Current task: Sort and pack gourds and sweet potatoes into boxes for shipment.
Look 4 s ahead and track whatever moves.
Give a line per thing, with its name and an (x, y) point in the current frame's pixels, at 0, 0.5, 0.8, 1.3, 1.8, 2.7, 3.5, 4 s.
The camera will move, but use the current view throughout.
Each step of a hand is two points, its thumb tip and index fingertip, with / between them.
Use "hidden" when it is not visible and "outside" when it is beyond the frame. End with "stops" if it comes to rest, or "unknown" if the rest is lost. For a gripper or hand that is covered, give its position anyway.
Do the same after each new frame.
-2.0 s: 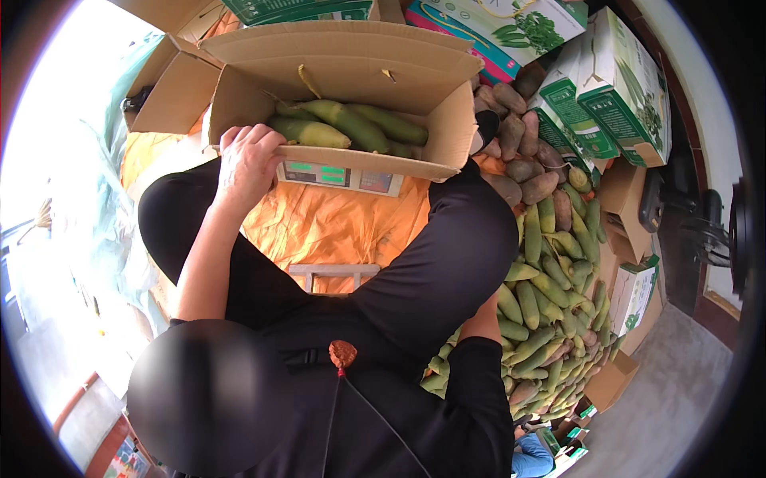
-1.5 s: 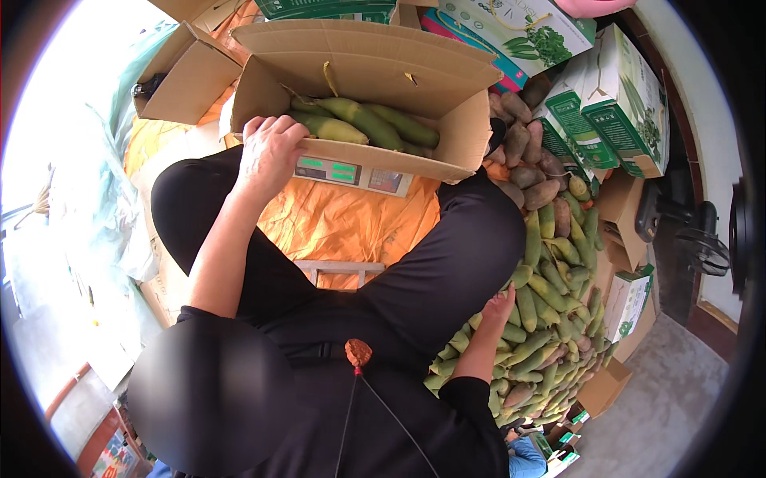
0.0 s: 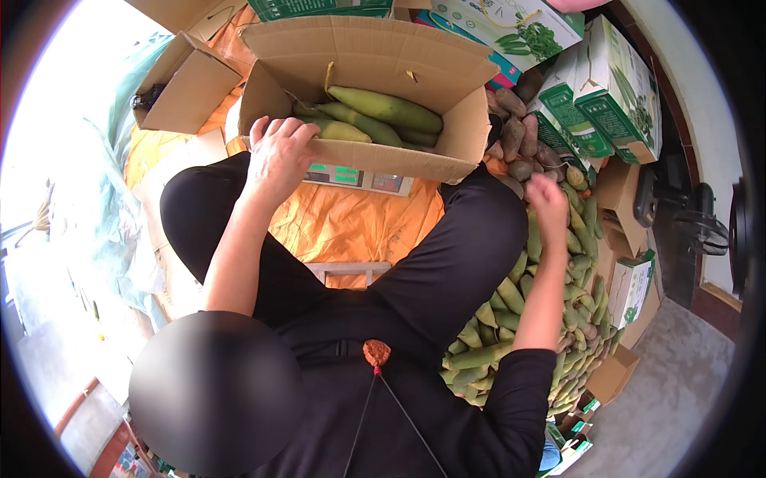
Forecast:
thick green gourd: hidden hidden hidden (472, 301) (474, 296) (532, 147) (357, 111) (357, 111)
left hand: (310, 155)/(314, 133) (315, 155)/(315, 128) (315, 154)/(315, 128) (302, 146)/(307, 123) (310, 150)/(310, 131) (321, 151)/(315, 133) (312, 140)/(304, 124) (315, 140)/(307, 124)
right hand: (529, 188)/(532, 177) (491, 302)/(490, 298) (479, 322)/(479, 321) (485, 322)/(492, 316) (468, 314)/(488, 301) (535, 195)/(560, 158) (480, 93)/(483, 81) (489, 101)/(491, 94)

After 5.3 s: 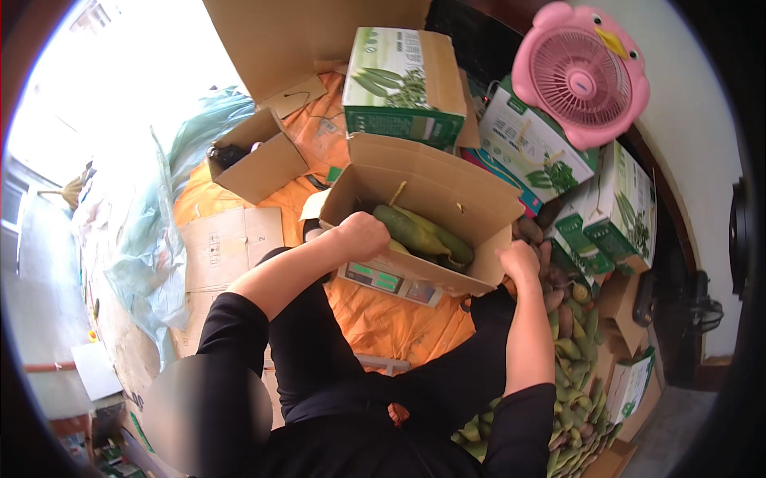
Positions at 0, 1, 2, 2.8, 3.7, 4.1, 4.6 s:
open cardboard box with raised flap: (421, 217) (210, 231) (242, 382) hidden hidden hidden hidden
green and white cardboard box with yellow handles: (620, 209) (620, 209) (620, 209) (620, 209) (615, 210) (611, 218) (600, 255)
left hand: (370, 251)/(367, 248) (203, 293)/(196, 293) (192, 350)/(184, 342) (391, 266)/(397, 256) (380, 261)/(384, 255) (379, 261)/(383, 258) (369, 264)/(374, 258)
right hand: (497, 252)/(506, 254) (280, 205)/(288, 203) (271, 232)/(270, 233) (588, 250)/(586, 249) (652, 262)/(638, 269) (627, 259)/(622, 259) (620, 277)/(617, 270)

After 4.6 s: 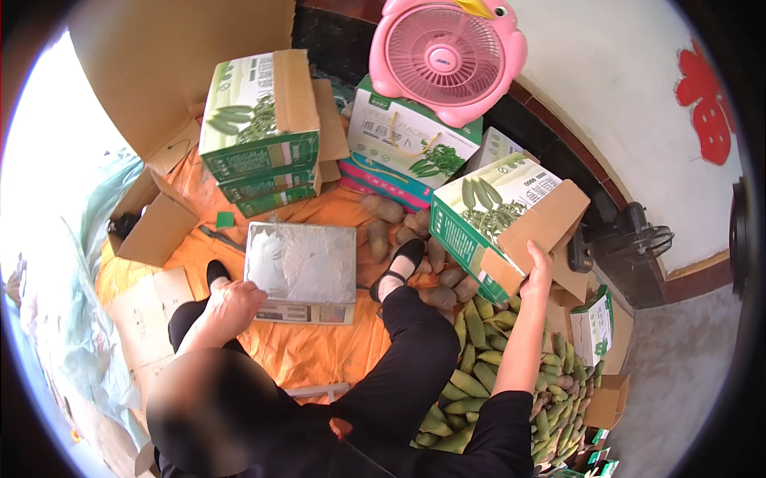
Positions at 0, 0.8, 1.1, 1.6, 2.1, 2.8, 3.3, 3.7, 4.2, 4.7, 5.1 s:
green and white cardboard box with yellow handles: (505, 225) (276, 225) (286, 255) (286, 261) (290, 254) stops
slender green gourd: hidden hidden hidden hidden hidden hidden hidden (480, 311) (305, 248) (311, 281) (311, 281)
left hand: (257, 307)/(260, 300) (255, 328)/(255, 320) (255, 329)/(251, 322) (251, 309)/(260, 274) (246, 289)/(252, 281) (251, 290)/(257, 285) (249, 291)/(254, 285) (253, 289)/(259, 285) (254, 292)/(257, 288) (254, 291)/(258, 284) (245, 289)/(249, 282)
right hand: (532, 241)/(528, 234) (348, 306)/(358, 298) (339, 293)/(340, 287) (411, 269)/(411, 252) (444, 394)/(447, 392) (406, 427)/(410, 426) (429, 405)/(433, 407) (496, 327)/(501, 332) (327, 234)/(332, 233) (324, 259)/(325, 249) (470, 349)/(470, 349)

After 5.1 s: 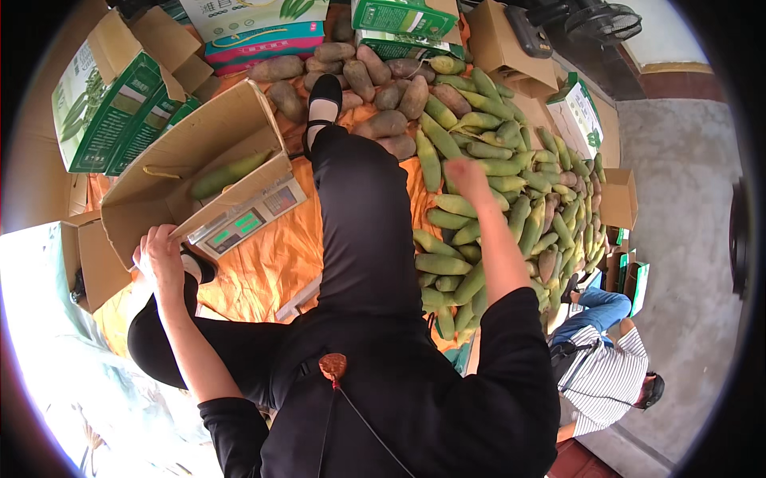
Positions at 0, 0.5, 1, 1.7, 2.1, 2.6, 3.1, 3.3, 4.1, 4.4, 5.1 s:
long yellow-green gourd: hidden (494, 257) (470, 243) (435, 67) (186, 137) (236, 159) stops
tapered green gourd with thin root: hidden hidden hidden hidden hidden hidden hidden hidden (451, 254) (457, 252) (289, 97)
right hand: (448, 168)/(449, 168) (483, 267)/(499, 266) (461, 263)/(482, 250) (414, 84)/(442, 36) (185, 179)/(164, 128) (195, 155)/(186, 124) (443, 195)/(448, 189) (454, 251)/(462, 243) (451, 286)/(460, 261) (461, 276)/(465, 253) (322, 123)/(304, 70)

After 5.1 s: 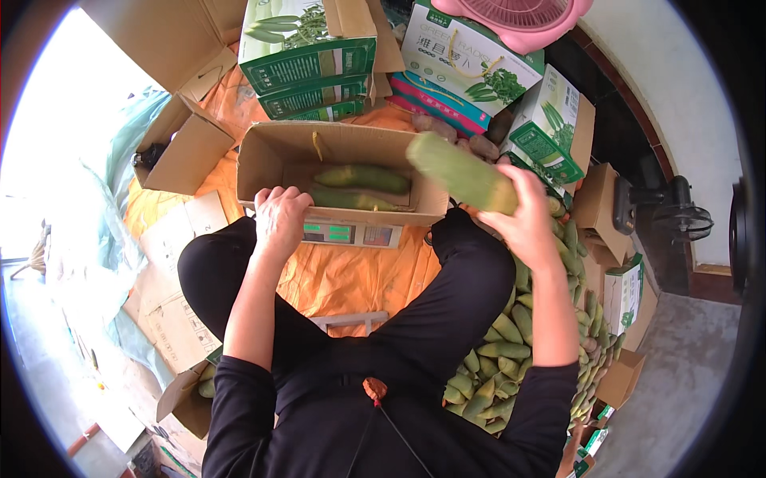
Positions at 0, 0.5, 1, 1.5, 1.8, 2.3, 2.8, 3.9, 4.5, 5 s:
tapered green gourd with thin root: (462, 173) (321, 175) (328, 170) stops
short green gourd: hidden hidden hidden (447, 306) (447, 302) (463, 357) (510, 260) (315, 187) stops
left hand: (303, 212)/(307, 207) (305, 215)/(309, 210) (297, 208)/(302, 199) (290, 209)/(293, 201) (294, 207)/(296, 202) (295, 218)/(302, 210) (304, 213)/(308, 207) (301, 214)/(306, 206) (302, 209)/(303, 200) (291, 210)/(291, 202)
right hand: (486, 215)/(502, 172) (340, 172)/(336, 148) (517, 214)/(521, 201) (444, 336)/(450, 334) (439, 318)/(452, 315) (438, 316)/(442, 314) (502, 281)/(508, 273) (356, 162)/(358, 138) (487, 298)/(488, 295) (431, 342)/(438, 340)

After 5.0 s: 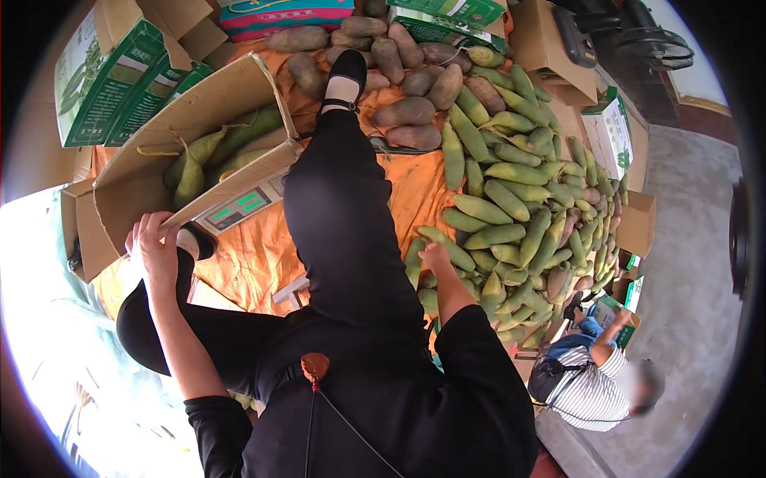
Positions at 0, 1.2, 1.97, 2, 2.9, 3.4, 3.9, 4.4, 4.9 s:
green gourd with curved root: hidden hidden (465, 95) (459, 85) (259, 141) stops
small green gourd: hidden hidden hidden hidden hidden (450, 249) (441, 239) (448, 226) (457, 211)
left hand: (173, 225)/(169, 218) (181, 225)/(177, 217) (185, 220)/(181, 214) (184, 221)/(181, 215) (184, 217)/(180, 210) (180, 217)/(175, 209) (181, 220)/(177, 213) (183, 220)/(178, 212) (167, 254)/(152, 216)
right hand: (417, 254)/(424, 248) (408, 221)/(401, 208) (439, 126)/(450, 103) (435, 107)/(445, 81) (264, 81)/(267, 49) (446, 218)/(450, 214) (445, 251)/(454, 234) (449, 243)/(450, 225) (455, 216)/(462, 202)

